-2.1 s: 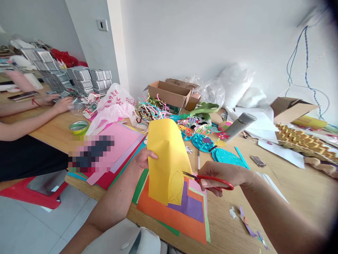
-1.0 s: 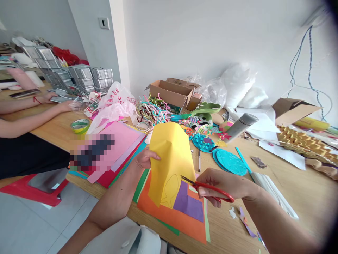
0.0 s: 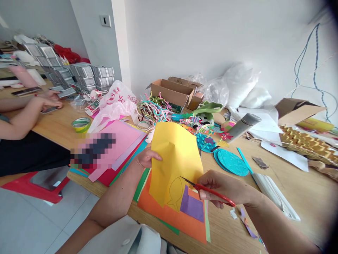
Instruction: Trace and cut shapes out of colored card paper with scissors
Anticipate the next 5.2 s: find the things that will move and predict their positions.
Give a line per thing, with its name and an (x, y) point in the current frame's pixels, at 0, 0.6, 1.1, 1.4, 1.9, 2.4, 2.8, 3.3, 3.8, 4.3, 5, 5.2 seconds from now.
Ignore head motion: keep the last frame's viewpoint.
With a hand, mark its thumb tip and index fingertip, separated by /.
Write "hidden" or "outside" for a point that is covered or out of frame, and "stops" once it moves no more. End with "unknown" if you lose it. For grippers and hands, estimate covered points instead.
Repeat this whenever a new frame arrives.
red-handled scissors: (206, 190) (206, 189) (206, 189) (206, 189) (206, 188) (205, 190) (201, 192) (203, 193) (203, 195) (202, 195) (200, 193) (197, 191)
left hand: (161, 160)/(171, 149) (164, 159)/(171, 149) (164, 155)/(171, 146) (165, 156)/(172, 147) (165, 156)/(171, 146) (166, 156)/(173, 148) (166, 157)/(174, 147) (166, 158)/(173, 148) (167, 158)/(173, 146) (167, 158)/(174, 146) (169, 160)/(175, 149) (169, 165)/(175, 146)
right hand: (197, 197)/(212, 201) (198, 197)/(210, 200) (198, 198)/(210, 199) (199, 198)/(211, 199) (199, 196)/(210, 198) (196, 195)/(206, 201) (192, 195)/(201, 202) (193, 199)/(214, 197) (191, 194)/(210, 201) (191, 195)/(206, 201) (190, 194)/(209, 199) (187, 193)/(206, 198)

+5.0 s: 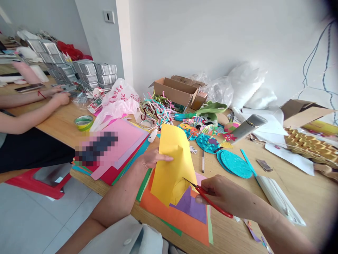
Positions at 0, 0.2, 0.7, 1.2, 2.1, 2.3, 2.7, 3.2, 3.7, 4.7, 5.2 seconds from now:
large yellow card sheet: (173, 161) (175, 160) (176, 158) (176, 159) (176, 158) (176, 158) (176, 158) (174, 156) (172, 152) (171, 152) (171, 149)
red-handled scissors: (205, 195) (202, 194) (199, 191) (199, 190) (197, 190) (197, 190) (196, 189) (194, 187) (199, 188) (180, 191) (251, 218)
left hand: (173, 160)/(179, 149) (173, 166)/(179, 147) (176, 165)/(179, 145) (175, 167)/(181, 148) (176, 167)/(182, 148) (176, 167)/(182, 148) (175, 165)/(181, 148) (174, 164)/(178, 145) (171, 159)/(174, 146) (170, 157)/(173, 142) (169, 154)/(170, 138)
right hand: (194, 196)/(214, 202) (191, 194)/(210, 201) (189, 190)/(207, 196) (187, 191)/(204, 199) (185, 190)/(204, 198) (184, 189)/(203, 196) (184, 190)/(204, 196) (183, 187)/(203, 194) (190, 191)/(206, 196) (182, 195)/(176, 190) (233, 207)/(243, 215)

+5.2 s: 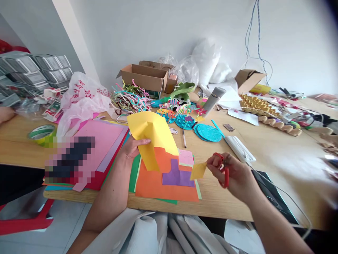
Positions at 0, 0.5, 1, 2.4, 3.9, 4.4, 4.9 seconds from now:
large yellow card sheet: (151, 135) (150, 133) (152, 133) (137, 150) (94, 128) (93, 130) (99, 132)
red-handled scissors: (222, 169) (184, 165) (201, 156) stops
small yellow card piece with fish outline: (199, 171) (184, 183) stops
left hand: (150, 140)/(148, 126) (147, 138)/(145, 126) (147, 139)/(146, 128) (117, 150)/(108, 135) unknown
right hand: (209, 166)/(216, 169) (183, 166)/(182, 167) (202, 153)/(205, 159) (156, 138)/(160, 130) (117, 132)/(121, 122) (117, 133)/(121, 124) (195, 136)/(193, 132)

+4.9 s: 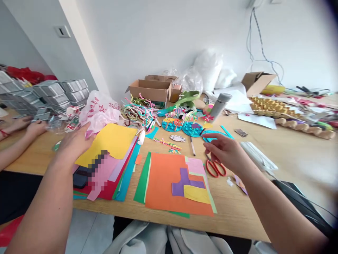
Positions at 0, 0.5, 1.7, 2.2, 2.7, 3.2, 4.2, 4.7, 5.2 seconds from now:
red-handled scissors: (213, 165) (213, 165) (213, 165) (213, 165) (213, 165) (212, 164) (206, 157) (226, 152) (224, 151)
small yellow card piece with fish outline: (196, 194) (196, 194) (196, 186) (211, 183) (197, 191) (192, 163) (184, 156) (203, 149) (203, 148)
right hand: (202, 143)/(200, 139) (224, 185)/(221, 182) (210, 191)/(211, 194) (222, 189)/(224, 190) (210, 192)/(209, 192) (218, 166)/(217, 167) (195, 161)/(199, 159) (211, 150)/(216, 151) (212, 150)/(216, 150)

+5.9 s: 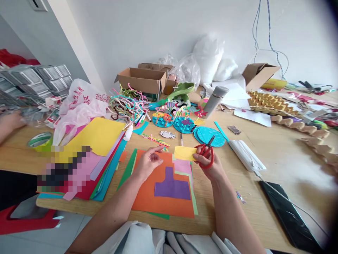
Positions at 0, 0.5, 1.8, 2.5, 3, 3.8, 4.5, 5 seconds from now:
red-handled scissors: (206, 153) (216, 151) (192, 182) (182, 183) (194, 181) (189, 152) (189, 154) (179, 160)
small yellow card piece with fish outline: (185, 153) (201, 150) (200, 153) stops
purple card piece: (172, 186) (172, 186) (172, 186) (172, 186) (176, 190) (166, 149) (167, 146) (155, 137)
left hand: (165, 160)/(164, 147) (163, 159)/(165, 148) (165, 194)/(165, 191) (163, 191)/(163, 184) (166, 189)/(164, 187) (164, 155)/(160, 154) (163, 151)/(160, 154) (154, 145)/(155, 146)
right hand: (194, 154)/(199, 153) (207, 150)/(210, 151) (190, 179)/(190, 179) (186, 183)/(183, 181) (191, 178)/(195, 179) (182, 148)/(185, 149) (183, 149)/(186, 152) unknown

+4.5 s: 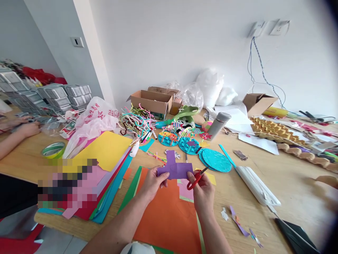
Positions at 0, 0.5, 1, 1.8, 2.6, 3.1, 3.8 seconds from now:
red-handled scissors: (196, 179) (186, 184) (176, 190) hidden (194, 182) stops
purple card piece: (174, 168) (165, 158) (166, 160) (167, 158) (173, 167) stops
left hand: (170, 173)/(166, 175) (161, 165)/(161, 166) (163, 166)/(163, 165) (163, 167)/(163, 165) (170, 172)/(167, 174) (169, 171)/(166, 173) (167, 169)/(167, 172)

